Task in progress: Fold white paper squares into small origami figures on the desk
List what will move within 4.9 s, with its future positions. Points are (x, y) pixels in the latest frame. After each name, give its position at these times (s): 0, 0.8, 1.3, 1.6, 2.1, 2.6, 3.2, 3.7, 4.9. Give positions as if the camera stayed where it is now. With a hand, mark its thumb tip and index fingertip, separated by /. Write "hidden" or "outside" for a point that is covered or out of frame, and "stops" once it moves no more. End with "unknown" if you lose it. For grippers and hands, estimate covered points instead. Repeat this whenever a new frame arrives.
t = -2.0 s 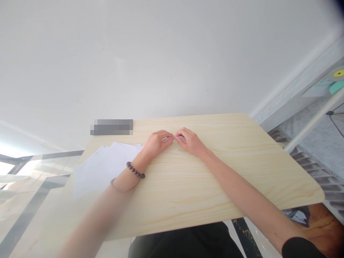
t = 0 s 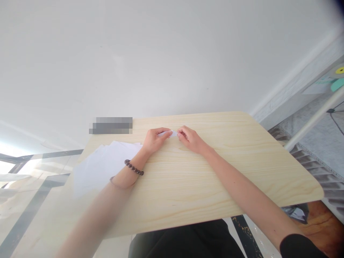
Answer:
left hand: (171, 132)/(172, 133) (173, 136)/(174, 137) (173, 137)/(172, 138) (172, 137)/(174, 137) (170, 133)/(172, 134) (172, 136)/(175, 139) (173, 137)/(174, 140) (170, 136)/(173, 141) (171, 136)/(173, 138)

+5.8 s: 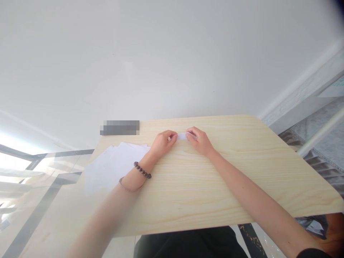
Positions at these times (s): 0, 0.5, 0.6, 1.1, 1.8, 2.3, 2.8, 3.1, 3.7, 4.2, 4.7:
right hand: (188, 135)/(187, 136) (189, 133)/(186, 134) (189, 133)/(187, 133) (184, 139)/(184, 140) (186, 138)/(181, 134) (185, 138)/(180, 138) stops

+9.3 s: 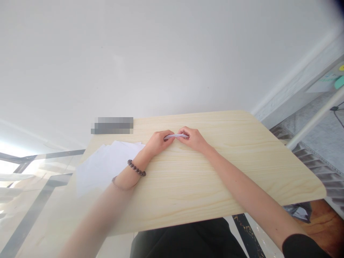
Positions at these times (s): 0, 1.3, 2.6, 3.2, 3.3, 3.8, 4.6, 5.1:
right hand: (180, 138)/(180, 137) (186, 130)/(179, 130) (182, 136)/(180, 134) (181, 137)/(181, 136) (181, 137)/(182, 136) (181, 135)/(182, 136) (179, 141)/(177, 138) (180, 140)/(177, 139)

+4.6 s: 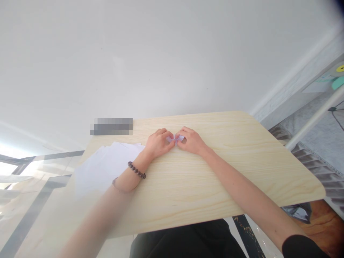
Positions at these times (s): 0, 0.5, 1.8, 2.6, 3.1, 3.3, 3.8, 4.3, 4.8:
small folded white paper origami figure: (175, 139) (175, 139) (176, 137) (175, 133) (174, 133) (176, 132) (175, 136) (176, 137) (176, 139)
left hand: (175, 141)/(174, 139) (175, 141)/(174, 140) (174, 140)/(175, 136) (172, 137)/(167, 136) (167, 134)/(169, 128) (168, 134)/(168, 130) (170, 134)/(171, 136) (173, 139)/(175, 136) (176, 143)/(175, 138)
right hand: (179, 142)/(176, 139) (180, 140)/(177, 139) (177, 139)/(175, 136) (183, 135)/(182, 133) (183, 132)/(182, 128) (186, 130)/(183, 128) (183, 133)/(180, 133) (180, 137)/(178, 135) (178, 141)/(176, 139)

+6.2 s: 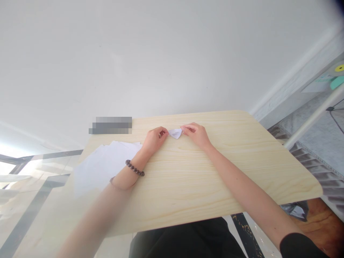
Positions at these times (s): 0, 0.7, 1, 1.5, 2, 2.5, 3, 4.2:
small folded white paper origami figure: (175, 133) (175, 131) (175, 131) (175, 131) (175, 131) (209, 117) (235, 114) (237, 114)
left hand: (168, 134)/(168, 135) (168, 135)/(168, 132) (168, 134)/(169, 132) (168, 134)/(168, 134) (170, 137)/(171, 132) (171, 137)/(172, 131) (174, 139)/(176, 133) (172, 136)/(173, 130)
right hand: (183, 129)/(181, 128) (185, 128)/(183, 129) (184, 128)/(183, 128) (185, 128)/(183, 128) (185, 128)/(183, 127) (218, 115)/(216, 115) (244, 114)/(243, 113) (193, 128)/(192, 122)

